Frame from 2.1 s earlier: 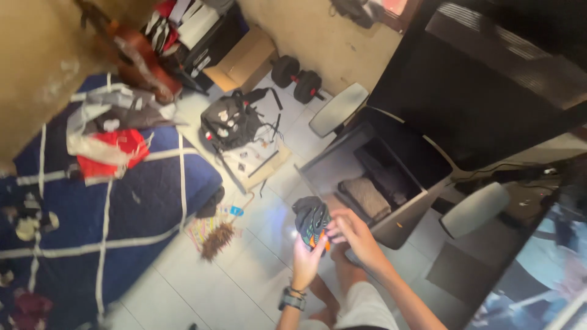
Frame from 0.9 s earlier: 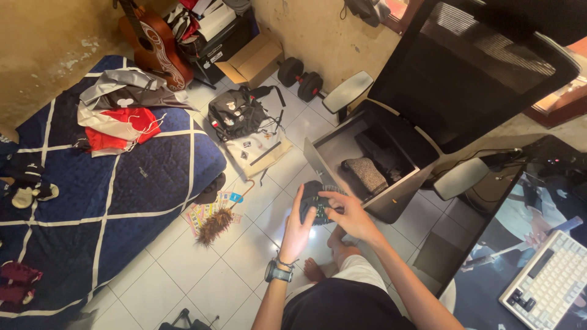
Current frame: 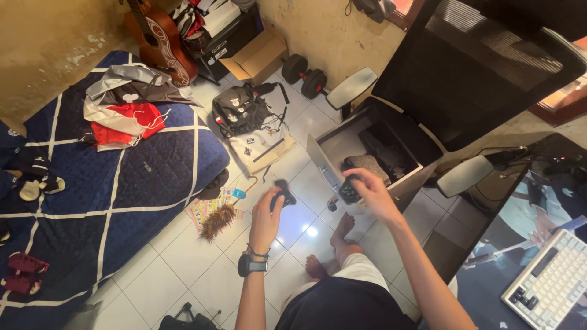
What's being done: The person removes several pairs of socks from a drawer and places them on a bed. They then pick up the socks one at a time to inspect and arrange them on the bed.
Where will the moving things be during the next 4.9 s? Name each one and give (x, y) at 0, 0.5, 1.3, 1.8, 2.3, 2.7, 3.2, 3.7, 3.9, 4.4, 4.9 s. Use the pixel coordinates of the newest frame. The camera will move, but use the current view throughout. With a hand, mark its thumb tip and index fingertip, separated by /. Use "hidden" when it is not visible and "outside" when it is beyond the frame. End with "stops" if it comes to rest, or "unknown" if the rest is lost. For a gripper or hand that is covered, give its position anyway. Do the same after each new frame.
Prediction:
dark sock with green pattern and orange stripe: (349, 190) (302, 189) (306, 215) (303, 214) (313, 202) (314, 202) (313, 194) (310, 196) (309, 199) (311, 208) (304, 202)
dark sock with green pattern and orange stripe: (283, 194) (303, 239) (308, 241) (291, 231) (284, 226) (293, 237) (286, 222) (305, 231) (303, 240) (296, 234) (294, 244)
left hand: (282, 195)/(278, 193) (318, 210)/(311, 201) (290, 197)/(297, 198) (285, 188)/(294, 193) (289, 200)/(292, 198) (300, 216)/(298, 201) (288, 200)/(281, 193) (303, 199)/(300, 192) (302, 205)/(298, 195) (302, 208)/(297, 208) (306, 210)/(299, 207)
right hand: (353, 182)/(345, 175) (320, 212)/(314, 190) (319, 220)/(305, 210) (318, 209)/(307, 207) (326, 199)/(321, 190) (325, 193)/(317, 186) (337, 182)/(341, 181) (317, 195)/(320, 190) (316, 195)/(318, 190) (318, 207)/(313, 194) (309, 204)/(317, 198)

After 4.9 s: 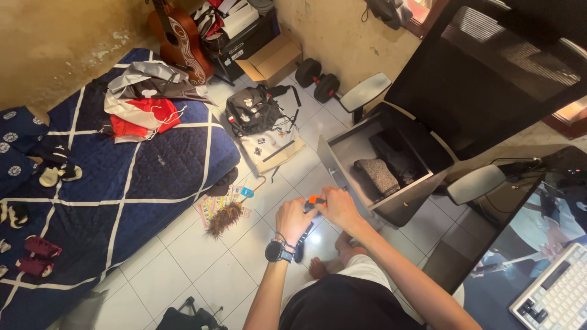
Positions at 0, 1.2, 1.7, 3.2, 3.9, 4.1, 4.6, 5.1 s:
dark sock with green pattern and orange stripe: (314, 203) (314, 171) (329, 160) (211, 242) (142, 310) (131, 284) (110, 268) (3, 288)
dark sock with green pattern and orange stripe: (301, 243) (320, 211) (315, 189) (205, 292) (173, 325) outside (94, 322) outside
left hand: (315, 210)/(309, 207) (311, 189)/(311, 181) (310, 167)/(314, 166) (182, 276)/(186, 276) (132, 314)/(138, 309) outside/(122, 318) outside/(56, 327) outside
right hand: (318, 205)/(326, 199) (327, 185)/(321, 171) (340, 172)/(328, 143) (227, 227)/(218, 215) (170, 304)/(167, 289) (139, 280)/(136, 274) (118, 265)/(115, 271) (14, 290)/(4, 292)

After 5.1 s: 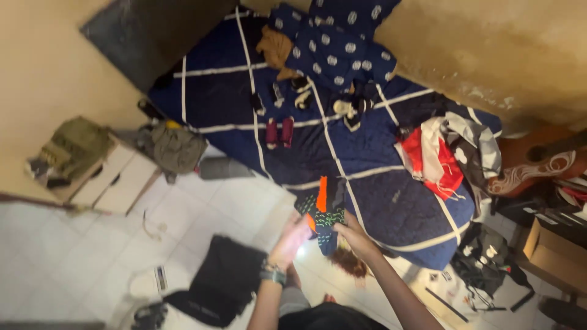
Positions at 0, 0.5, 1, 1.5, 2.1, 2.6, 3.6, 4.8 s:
dark sock with green pattern and orange stripe: (330, 214) (312, 170) (333, 137) (340, 119) stops
dark sock with green pattern and orange stripe: (308, 213) (285, 189) (288, 152) (311, 127) (339, 115) (349, 108) (335, 122) (349, 106)
left hand: (307, 218)/(311, 209) (279, 186)/(277, 183) (288, 149)/(286, 144) (311, 125)/(309, 119) (338, 101)/(338, 101) (357, 91)/(352, 86) (331, 101)/(334, 103) (339, 81)/(342, 83)
right hand: (334, 227)/(326, 212) (320, 180)/(321, 171) (335, 146)/(337, 141) (340, 132)/(346, 133) (343, 100)/(341, 107) (350, 105)/(351, 103) (348, 121)/(341, 113) (359, 99)/(354, 90)

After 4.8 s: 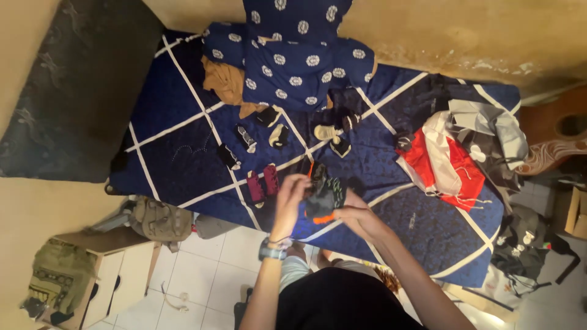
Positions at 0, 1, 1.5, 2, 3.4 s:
dark sock with green pattern and orange stripe: (325, 199) (335, 212) (330, 202) (321, 200) (320, 177)
left hand: (302, 185)/(306, 181) (311, 218)/(307, 202) (314, 204)/(307, 200) (292, 188)/(295, 188) (282, 224)/(284, 219)
right hand: (337, 214)/(326, 192) (346, 207)/(338, 197) (344, 194)/(341, 193) (348, 186)/(349, 193) (318, 206)/(335, 199)

